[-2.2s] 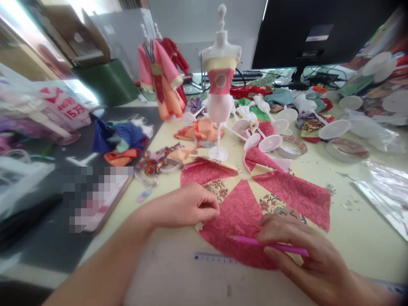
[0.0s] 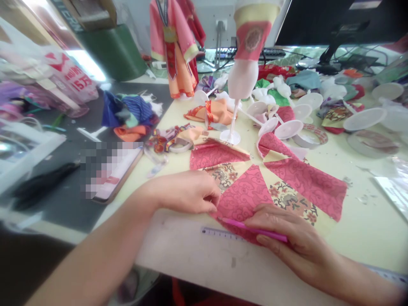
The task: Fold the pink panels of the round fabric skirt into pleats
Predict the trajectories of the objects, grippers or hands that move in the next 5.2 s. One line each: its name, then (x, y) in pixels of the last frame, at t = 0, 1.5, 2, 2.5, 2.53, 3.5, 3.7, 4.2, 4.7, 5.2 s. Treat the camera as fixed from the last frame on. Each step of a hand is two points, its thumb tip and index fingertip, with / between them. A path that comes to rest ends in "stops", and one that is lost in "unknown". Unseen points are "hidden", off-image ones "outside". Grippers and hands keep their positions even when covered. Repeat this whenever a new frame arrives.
pink pen-shaped craft tool: (253, 229) (254, 227) (260, 222) (268, 213) (269, 211) (253, 228) stops
left hand: (212, 208)/(211, 215) (220, 217)/(211, 214) (219, 218)/(208, 212) (224, 214)/(217, 216) (225, 214)/(218, 216) (217, 209)/(213, 214) stops
right hand: (262, 234)/(246, 228) (268, 231)/(252, 229) (275, 226)/(261, 224) (290, 219)/(281, 218) (290, 218)/(281, 217) (269, 232)/(257, 232) (272, 232)/(258, 231) (270, 229)/(258, 230) (270, 231)/(257, 233) (268, 227)/(255, 229)

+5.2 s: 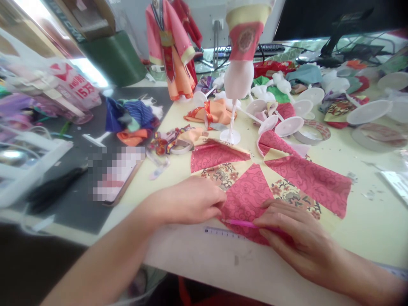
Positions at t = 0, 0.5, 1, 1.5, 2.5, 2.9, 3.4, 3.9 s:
left hand: (218, 208)/(211, 214) (219, 209)/(211, 214) (217, 209)/(211, 215) (217, 208)/(210, 214) (220, 212)/(211, 216) (224, 215)/(214, 216) (222, 213)/(213, 216) (219, 215)/(213, 217)

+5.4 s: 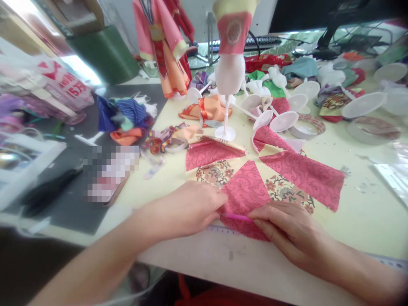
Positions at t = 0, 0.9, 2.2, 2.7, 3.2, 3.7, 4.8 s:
left hand: (220, 211)/(216, 215) (213, 234)/(219, 217) stops

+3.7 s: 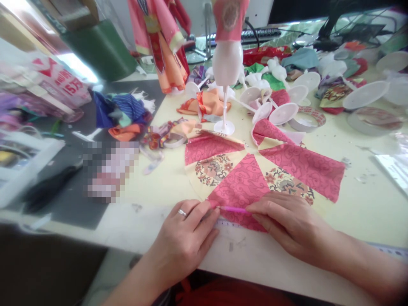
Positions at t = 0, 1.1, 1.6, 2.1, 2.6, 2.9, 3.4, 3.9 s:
pink pen-shaped craft tool: (245, 211) (248, 206) (253, 201) (269, 191) outside outside outside outside
left hand: (214, 226)/(222, 210) (213, 227)/(221, 211) (214, 228)/(220, 206) (211, 230)/(218, 210) (209, 226)/(220, 210) (206, 224)/(216, 202) (287, 183)/(293, 164) (279, 168)/(278, 150)
right hand: (258, 213)/(249, 213) (262, 207)/(253, 207) (267, 201)/(257, 200) (279, 193)/(277, 190) outside (401, 149)/(379, 141) outside/(403, 133) outside

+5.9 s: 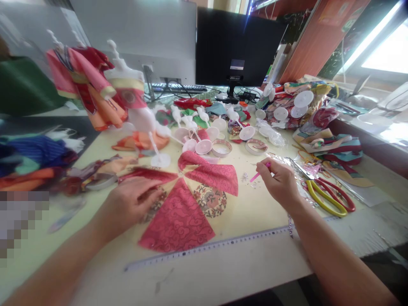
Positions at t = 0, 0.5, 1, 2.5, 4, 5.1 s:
pink pen-shaped craft tool: (259, 173) (260, 173) (256, 177) (178, 235) (177, 237) (191, 209)
left hand: (162, 193)/(161, 186) (162, 194)/(162, 188) (162, 208)/(168, 207) (148, 230)/(149, 240) (169, 243)/(157, 244) (169, 246)/(157, 241)
right hand: (259, 165)/(261, 175) (259, 165)/(259, 175) (257, 167)/(256, 177) (181, 227)/(181, 236) (179, 230)/(181, 240) (197, 210)/(185, 209)

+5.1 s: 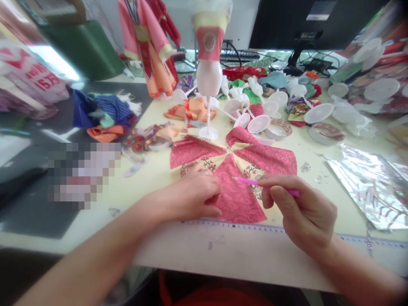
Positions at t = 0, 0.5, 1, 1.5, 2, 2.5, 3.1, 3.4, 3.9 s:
pink pen-shaped craft tool: (265, 185) (295, 160) (297, 158) (356, 140) (329, 134) (323, 138) (322, 139) (320, 139) (325, 138)
left hand: (222, 214)/(210, 206) (203, 179)/(196, 180) (187, 172)/(184, 180) (194, 157)/(192, 155) (206, 163)/(207, 159) (208, 165)/(210, 159) (208, 165)/(213, 157) (208, 166)/(214, 157) (209, 166)/(217, 156)
right hand: (272, 188)/(260, 184) (296, 175)/(285, 160) (294, 175)/(286, 162) (363, 151)/(360, 130) (335, 127)/(324, 133) (326, 133)/(318, 140) (326, 133)/(318, 141) (324, 134)/(316, 142) (332, 132)/(323, 139)

